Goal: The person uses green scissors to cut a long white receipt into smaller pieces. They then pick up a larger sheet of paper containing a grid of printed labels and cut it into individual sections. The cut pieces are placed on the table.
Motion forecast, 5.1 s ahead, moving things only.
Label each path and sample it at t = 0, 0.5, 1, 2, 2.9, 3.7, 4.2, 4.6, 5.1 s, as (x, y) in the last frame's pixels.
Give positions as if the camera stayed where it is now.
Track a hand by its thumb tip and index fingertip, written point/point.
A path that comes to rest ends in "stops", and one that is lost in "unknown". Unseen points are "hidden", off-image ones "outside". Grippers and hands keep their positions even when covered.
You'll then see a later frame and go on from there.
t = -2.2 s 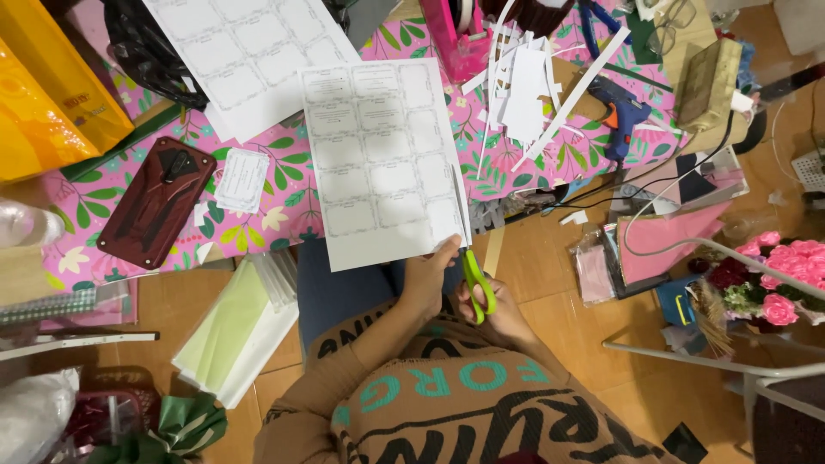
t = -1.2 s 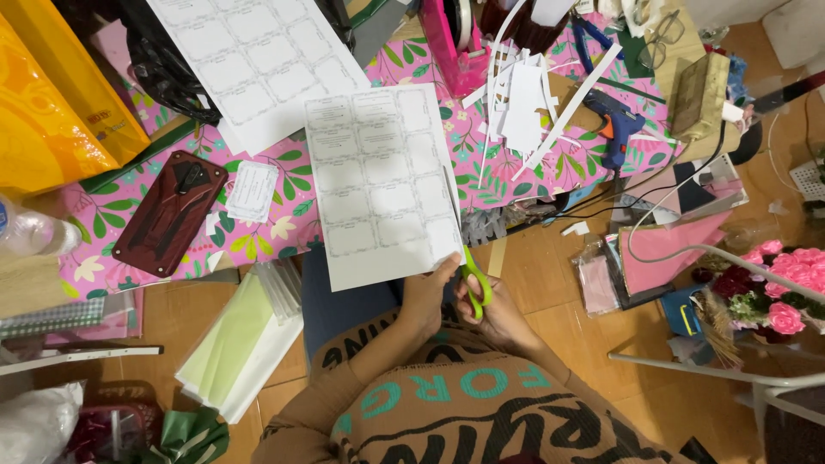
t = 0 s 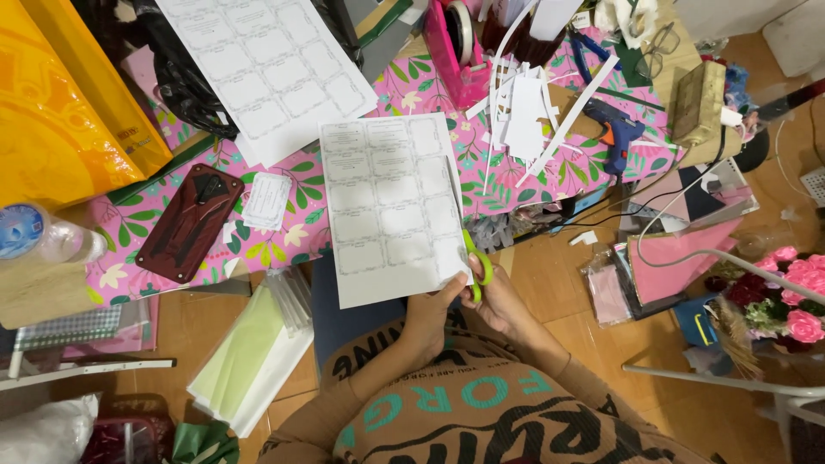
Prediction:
green-handled scissors: (469, 247) (467, 247) (466, 246) (464, 245) (459, 229) (457, 212) (460, 204) (467, 202) (507, 186)
printed label sheet: (393, 208) (390, 210) (391, 211) (387, 212) (387, 221) (391, 224) (394, 226) (403, 228) (438, 211)
left hand: (464, 266)/(460, 267) (462, 269)/(459, 270) (458, 272)/(450, 257) (452, 270)/(448, 258) (465, 279)/(444, 263) (471, 286)/(448, 271) (466, 292)/(448, 280) (472, 298)/(456, 287) (494, 295)/(470, 259)
right hand: (466, 251)/(465, 271) (463, 252)/(461, 273) (462, 252)/(460, 274) (461, 254)/(462, 275) (450, 222)/(444, 248) (446, 202)/(437, 225) (455, 204)/(449, 227) (455, 185)/(445, 206) (501, 195)/(480, 193)

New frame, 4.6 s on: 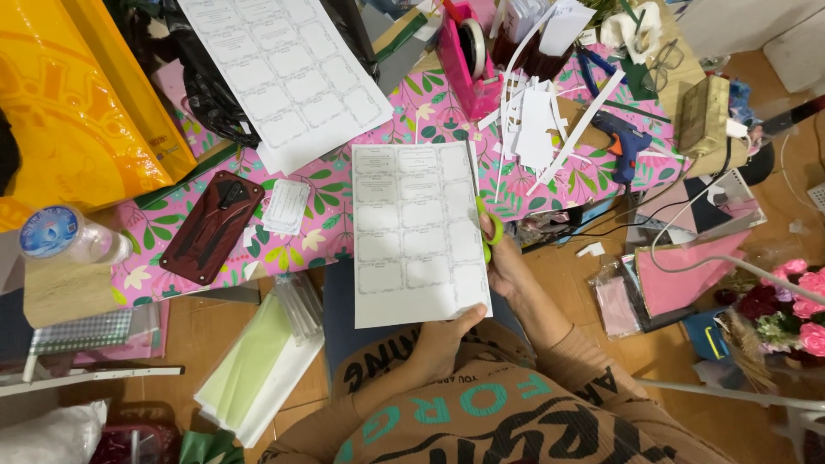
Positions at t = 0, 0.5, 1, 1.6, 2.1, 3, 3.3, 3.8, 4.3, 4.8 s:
green-handled scissors: (482, 208) (519, 193) (570, 101) (589, 117) (575, 188) (530, 188) (485, 164) (422, 170) stops
printed label sheet: (419, 233) (450, 217) (483, 141) (471, 152) (427, 180) (399, 220) (377, 166) (379, 158) (377, 156) (387, 158)
long thin white paper strip: hidden (531, 44) (555, 17) (528, 41) stops
left hand: (487, 301)/(470, 291) (510, 297)/(484, 264) (557, 205)/(526, 173) (534, 205)/(497, 166) (423, 254)/(413, 218) (352, 289)/(353, 260) (330, 238)/(319, 200) (325, 218)/(290, 194) (323, 215)/(290, 191) (326, 211)/(294, 189)
right hand: (471, 191)/(460, 212) (516, 201)/(494, 200) (571, 89)/(538, 102) (617, 127)/(589, 149) (592, 209)/(547, 216) (498, 212)/(502, 226) (484, 189)/(488, 196) (436, 196)/(442, 181) (437, 195)/(446, 178) (463, 95)/(487, 59)

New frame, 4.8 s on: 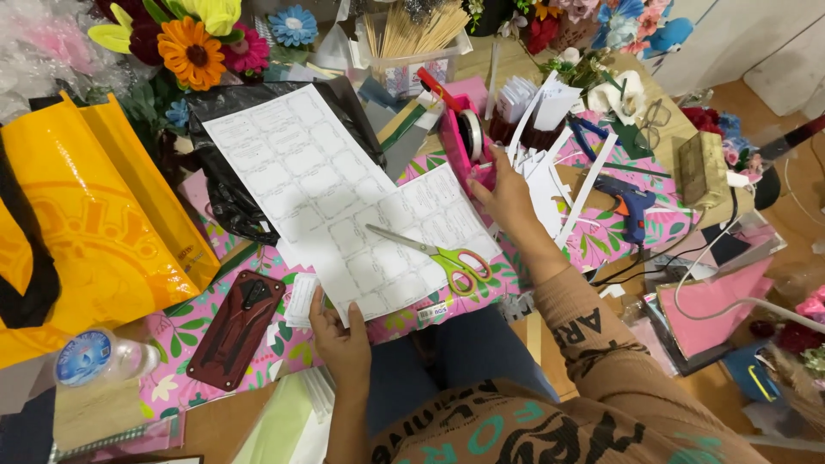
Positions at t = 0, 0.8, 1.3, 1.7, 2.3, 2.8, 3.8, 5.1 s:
dark cup of tall white cards: (549, 119) (548, 117) (564, 94) (571, 37) (532, 45) stops
dark cup of short white cards: (512, 110) (512, 110) (512, 110) (512, 110) (512, 110) (511, 107) (491, 34) (487, 42)
left hand: (350, 307)/(318, 288) (351, 302)/(318, 285) (349, 309)/(315, 296) (345, 313)/(309, 306) (345, 320)/(313, 312) (350, 308)/(314, 295) (351, 311)/(317, 305) (357, 308)/(325, 290)
right hand: (471, 182)/(490, 147) (530, 138)/(561, 97) (548, 108)/(574, 72) (550, 55)/(589, 16) (530, 66)/(575, 26) (500, 129)/(519, 85) (474, 51)/(500, 22) (470, 173)/(496, 136)

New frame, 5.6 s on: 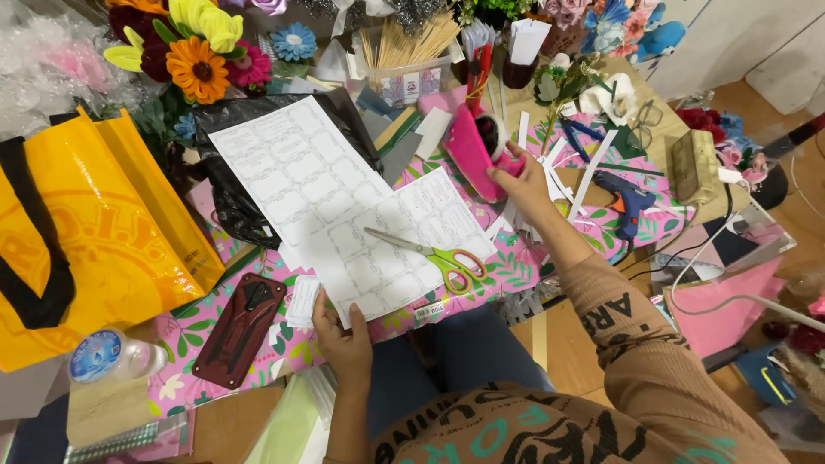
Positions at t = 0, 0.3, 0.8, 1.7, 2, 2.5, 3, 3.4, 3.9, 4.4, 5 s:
pink tape dispenser: (482, 151) (475, 155) (476, 149) (483, 145) (487, 147) (513, 137) (504, 131) (510, 108) (504, 126) stops
small white paper piece: (432, 131) (432, 131) (432, 131) (433, 129) (434, 125) (426, 113) (404, 101) (389, 100) (462, 152) (550, 184) (536, 189)
left hand: (352, 308)/(322, 290) (352, 311)/(320, 292) (349, 313)/(316, 298) (427, 151)/(425, 153) (419, 148)/(417, 153) (413, 129)/(412, 133) (397, 124)/(402, 127) (384, 122)/(389, 122) (442, 169)/(447, 170) (460, 267)/(463, 251) (400, 330)/(400, 318)
right hand: (487, 172)/(505, 143) (479, 180)/(499, 143) (470, 187)/(496, 143) (474, 187)/(500, 148) (482, 186)/(507, 148) (506, 171)/(534, 136) (483, 168)/(516, 135) (488, 140)/(518, 112) (473, 157)/(489, 130) (557, 183)/(592, 152) (456, 280)/(463, 266)

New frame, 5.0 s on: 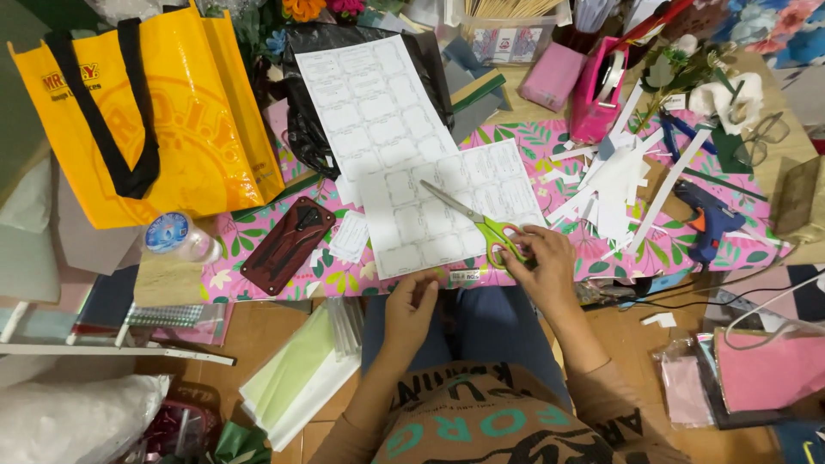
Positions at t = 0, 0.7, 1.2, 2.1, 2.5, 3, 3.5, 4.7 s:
green-handled scissors: (483, 223) (484, 225) (484, 222) (507, 209) (584, 251) (578, 306) (573, 330) (549, 328)
printed label sheet: (449, 209) (449, 209) (449, 209) (449, 209) (449, 209) (449, 209) (451, 223) (454, 232)
left hand: (436, 284)/(437, 274) (452, 246)/(444, 231) (453, 246)/(445, 230) (465, 273)/(452, 244) (456, 272)/(451, 254) (500, 308)/(501, 308) (519, 270)/(528, 274) (539, 274)/(537, 282)
right hand: (501, 252)/(513, 240) (500, 255)/(510, 238) (501, 252)/(513, 237) (521, 240)/(532, 228) (584, 277)/(578, 277) (585, 326)/(569, 329) (589, 358)/(566, 359) (562, 353)/(539, 351)

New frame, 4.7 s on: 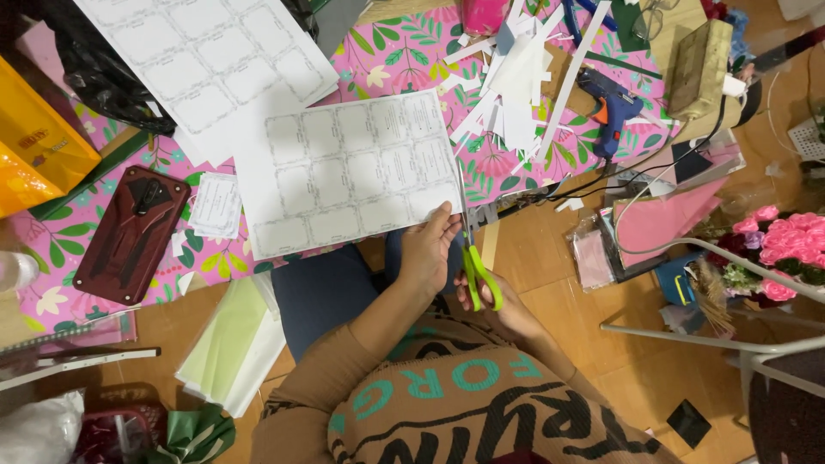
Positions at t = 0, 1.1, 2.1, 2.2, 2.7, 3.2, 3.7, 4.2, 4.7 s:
green-handled scissors: (470, 254) (473, 254) (471, 249) (471, 249) (471, 250) (475, 247) (478, 243) (477, 240) (479, 236)
printed label sheet: (348, 174) (350, 173) (353, 178) (353, 178) (354, 176) (359, 184) (360, 180) (361, 188) (360, 194)
left hand: (450, 205)/(450, 213) (452, 207)/(452, 215) (456, 211)/(450, 223) (456, 211)/(451, 223) (459, 211)/(453, 223) (465, 211)/(456, 226) (462, 219)/(456, 231) (465, 223)/(457, 232) (466, 230)/(456, 235)
right hand: (484, 284)/(462, 283) (478, 284)/(465, 287) (475, 275)/(466, 281) (475, 276)/(466, 282) (478, 276)/(465, 282) (483, 269)/(467, 278) (484, 266)/(471, 275) (479, 262)/(470, 272) (483, 254)/(471, 265)

